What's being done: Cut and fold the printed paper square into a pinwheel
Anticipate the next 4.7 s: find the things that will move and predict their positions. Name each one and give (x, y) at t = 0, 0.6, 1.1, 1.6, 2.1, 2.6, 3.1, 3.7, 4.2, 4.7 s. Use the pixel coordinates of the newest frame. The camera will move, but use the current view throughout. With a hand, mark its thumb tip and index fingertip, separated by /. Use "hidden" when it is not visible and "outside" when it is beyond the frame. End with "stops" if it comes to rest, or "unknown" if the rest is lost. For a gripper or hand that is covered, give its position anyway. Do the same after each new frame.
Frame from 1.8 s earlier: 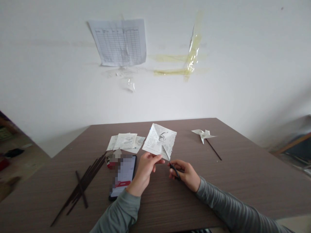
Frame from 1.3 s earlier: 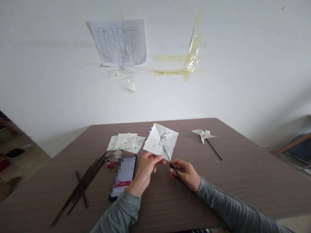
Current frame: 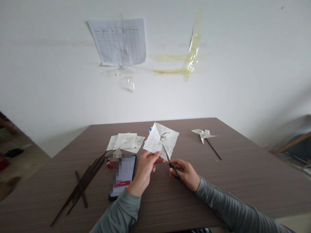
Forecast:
printed paper square: (161, 140) (161, 140) (163, 144) (168, 149) (171, 148) (170, 148) (170, 146) (167, 146) (165, 145) (157, 140)
black-handled scissors: (171, 164) (170, 164) (180, 156) (185, 148) (185, 149) (185, 151) (185, 150) (183, 153) (181, 153) (178, 157)
left hand: (165, 151)/(158, 154) (163, 151)/(156, 153) (158, 152)/(157, 154) (161, 154)/(158, 159) (162, 152)/(159, 156) (164, 156)/(160, 160) (170, 157)/(165, 159) (172, 159)/(167, 161) (168, 158)/(164, 160) (162, 153)/(156, 159)
right hand: (164, 169)/(167, 167) (164, 171)/(165, 167) (173, 158)/(174, 154) (181, 151)/(181, 147) (179, 153)/(182, 148) (177, 153)/(182, 148) (176, 152)/(181, 148) (173, 154)/(179, 150) (172, 155)/(177, 150) (171, 160)/(172, 157)

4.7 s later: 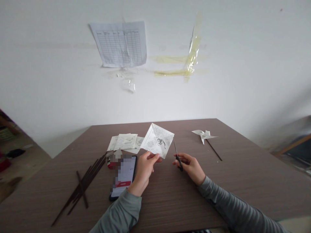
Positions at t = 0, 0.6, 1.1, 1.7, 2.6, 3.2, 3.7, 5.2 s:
printed paper square: (157, 140) (152, 139) stops
black-handled scissors: (178, 158) (174, 165) (172, 169) stops
left hand: (163, 153)/(156, 159) (161, 150)/(155, 155) (158, 151)/(155, 155) stops
right hand: (171, 160)/(172, 157) (168, 170)/(169, 168) (166, 174)/(168, 173) stops

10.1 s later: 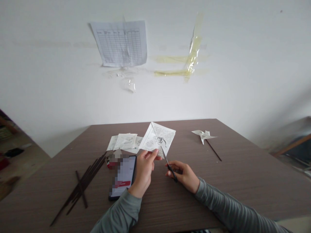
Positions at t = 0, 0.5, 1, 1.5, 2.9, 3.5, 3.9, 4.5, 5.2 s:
printed paper square: (157, 139) (158, 139) (158, 139) (159, 140) (160, 141) (159, 141) (160, 141) (157, 140) (162, 146)
black-handled scissors: (169, 166) (169, 166) (169, 165) (169, 166) (169, 165) (169, 165) (169, 164) (169, 167) (185, 149)
left hand: (162, 147)/(155, 154) (163, 149)/(155, 155) (163, 149)/(156, 154) (163, 150)/(155, 156) (163, 151)/(158, 156) (163, 151)/(158, 155) (163, 151)/(158, 155) (162, 149)/(153, 156) (163, 154)/(157, 159)
right hand: (162, 174)/(164, 168) (162, 174)/(165, 168) (162, 173)/(164, 168) (162, 172)/(164, 168) (162, 172)/(165, 167) (162, 171)/(164, 167) (162, 171)/(165, 167) (163, 174)/(165, 169) (179, 150)/(181, 147)

